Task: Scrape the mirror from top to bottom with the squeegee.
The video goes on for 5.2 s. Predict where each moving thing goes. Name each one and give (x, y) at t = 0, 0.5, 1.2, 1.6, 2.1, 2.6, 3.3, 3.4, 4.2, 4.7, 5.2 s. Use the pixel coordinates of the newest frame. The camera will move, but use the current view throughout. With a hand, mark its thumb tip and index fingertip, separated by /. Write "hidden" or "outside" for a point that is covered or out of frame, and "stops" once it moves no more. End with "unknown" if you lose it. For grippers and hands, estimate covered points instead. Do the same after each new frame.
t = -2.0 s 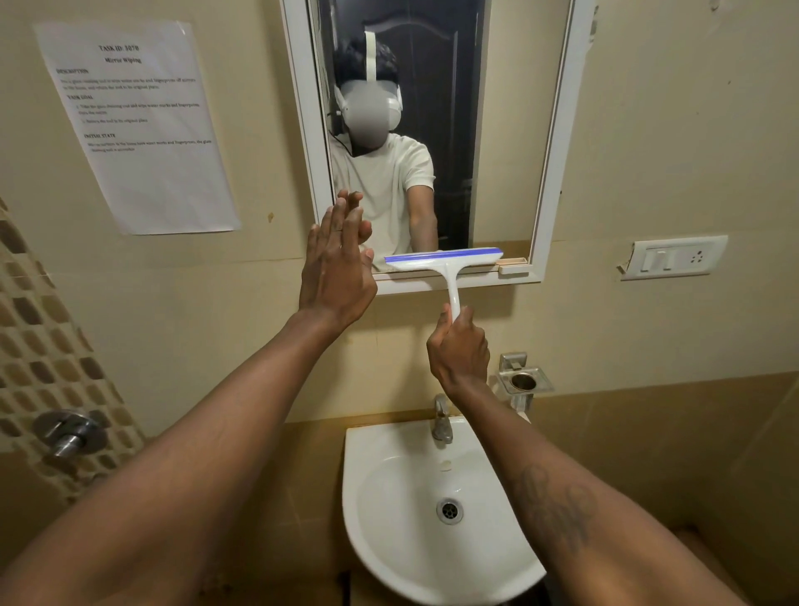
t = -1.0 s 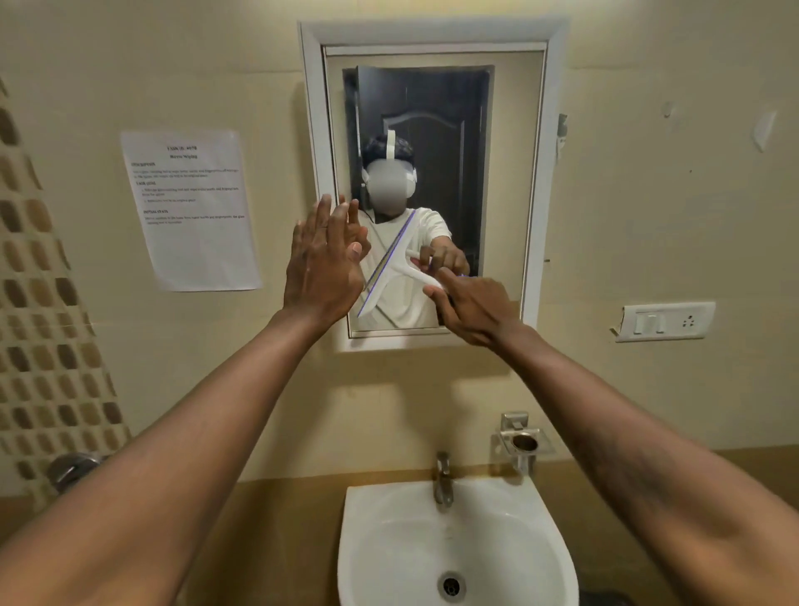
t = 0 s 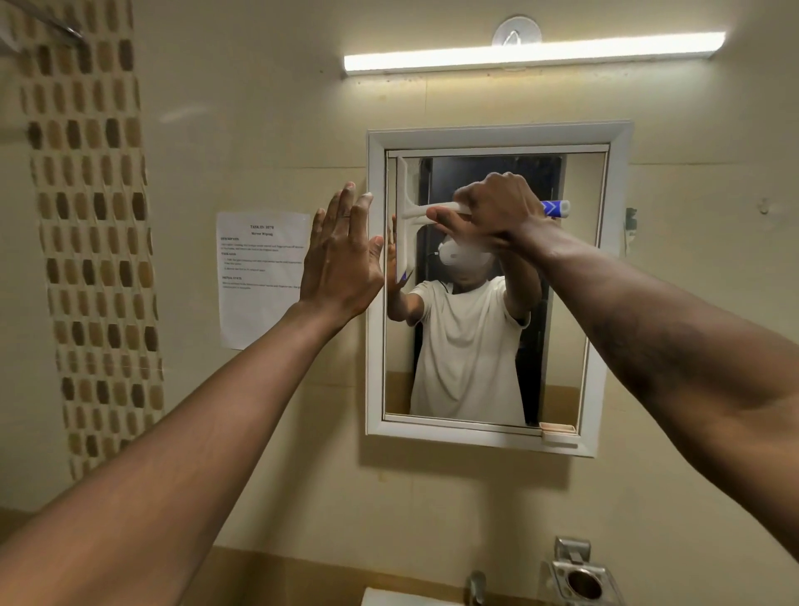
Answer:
white and blue squeegee: (418, 214) (408, 219) (422, 218) (471, 218) (545, 221) (568, 220) (549, 255) (544, 266) (529, 375) (451, 388) (404, 334)
left hand: (373, 243)/(364, 196) (369, 246)/(361, 203) (365, 251)/(358, 207) (404, 254)/(383, 212) (416, 267)/(413, 215) (422, 272)/(417, 222) (400, 286)/(396, 238) (391, 290)/(388, 243) (373, 314)/(370, 267) (360, 308)/(354, 258) (338, 299)/(333, 248)
right hand: (431, 209)/(474, 222) (425, 217)/(466, 232) (437, 218)/(481, 233) (489, 220)/(535, 236) (562, 227)/(598, 247) (576, 228)/(601, 263) (549, 264)/(545, 309) (544, 281)/(538, 324) (526, 388)/(511, 425) (462, 392)/(505, 426) (407, 333)/(450, 336)

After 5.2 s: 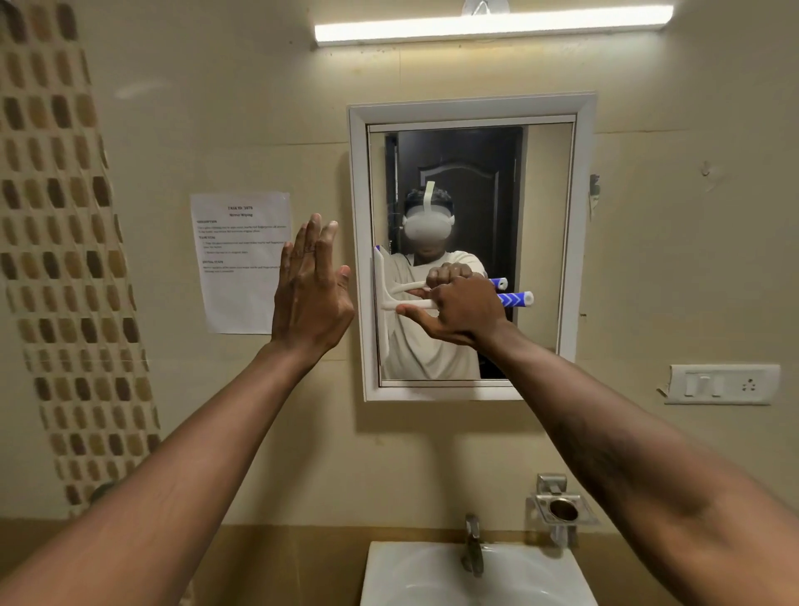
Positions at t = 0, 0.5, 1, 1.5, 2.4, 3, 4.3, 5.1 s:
white and blue squeegee: (398, 304) (398, 290) (395, 288) (395, 289) (399, 273) (408, 269) (418, 258) (461, 245)
left hand: (337, 273)/(329, 224) (329, 275)/(322, 231) (336, 277)/(327, 235) (320, 280)/(310, 238) (332, 274)/(321, 233) (326, 278)/(317, 238) (345, 276)/(337, 234) (339, 284)/(331, 243)
right hand: (403, 301)/(440, 303) (405, 288)/(445, 296) (402, 289)/(440, 298) (402, 288)/(440, 297) (407, 273)/(444, 282) (420, 270)/(457, 280) (427, 260)/(460, 271) (470, 250)/(488, 264)

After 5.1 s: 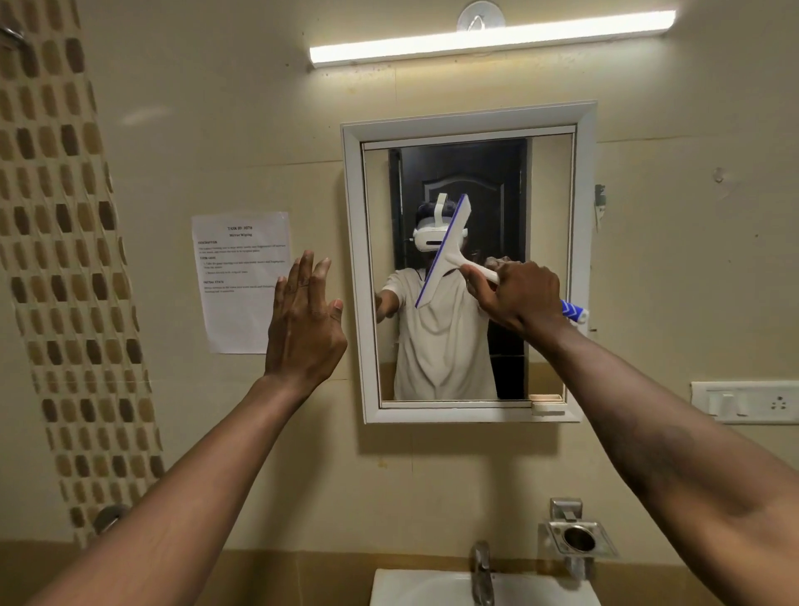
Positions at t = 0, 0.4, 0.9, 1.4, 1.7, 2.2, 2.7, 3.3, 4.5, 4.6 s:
white and blue squeegee: (459, 261) (483, 293) (490, 357) (501, 398) (508, 410) (488, 421) (406, 419) (399, 371) (470, 370) (487, 372)
left hand: (332, 305)/(323, 263) (341, 313)/(334, 270) (368, 329)/(363, 283) (385, 378)/(382, 335) (398, 396)/(394, 351) (399, 406)/(396, 360) (348, 393)/(335, 352) (351, 374)/(337, 337) (382, 379)/(371, 341) (392, 380)/(382, 340)
right hand: (468, 267)/(489, 279) (490, 306)/(505, 323) (495, 370)/(501, 398) (502, 405)/(505, 451) (508, 416)/(512, 458) (492, 426)/(508, 474) (410, 421)/(458, 440) (406, 372)/(436, 374) (486, 374)/(522, 391) (499, 377)/(536, 400)

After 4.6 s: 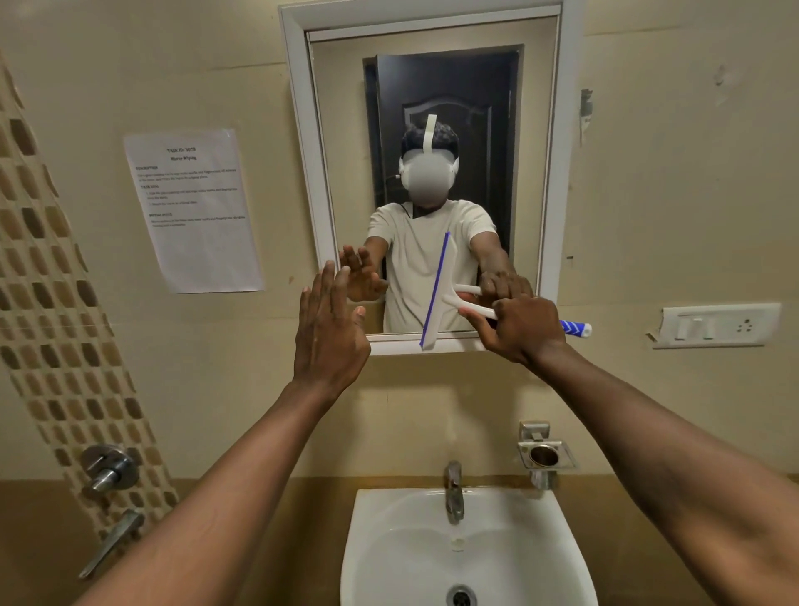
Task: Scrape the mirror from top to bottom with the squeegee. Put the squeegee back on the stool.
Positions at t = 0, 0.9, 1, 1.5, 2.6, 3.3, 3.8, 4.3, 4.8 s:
white and blue squeegee: (456, 301) (507, 329) (504, 334) (487, 304) (486, 343) (481, 402) (508, 517) (610, 567) outside
left hand: (353, 311)/(341, 269) (439, 327)/(433, 280) (437, 327)/(431, 280) (424, 318)/(418, 274) (431, 344)/(427, 297) (429, 411)/(425, 363) (453, 519)/(450, 473) outside/(573, 558) outside
right hand: (468, 306)/(505, 328) (509, 342)/(526, 381) (506, 344)/(522, 387) (488, 317)/(481, 353) (486, 348)/(492, 380) (484, 414)/(494, 456) (514, 525)/(518, 566) (626, 584)/outside outside

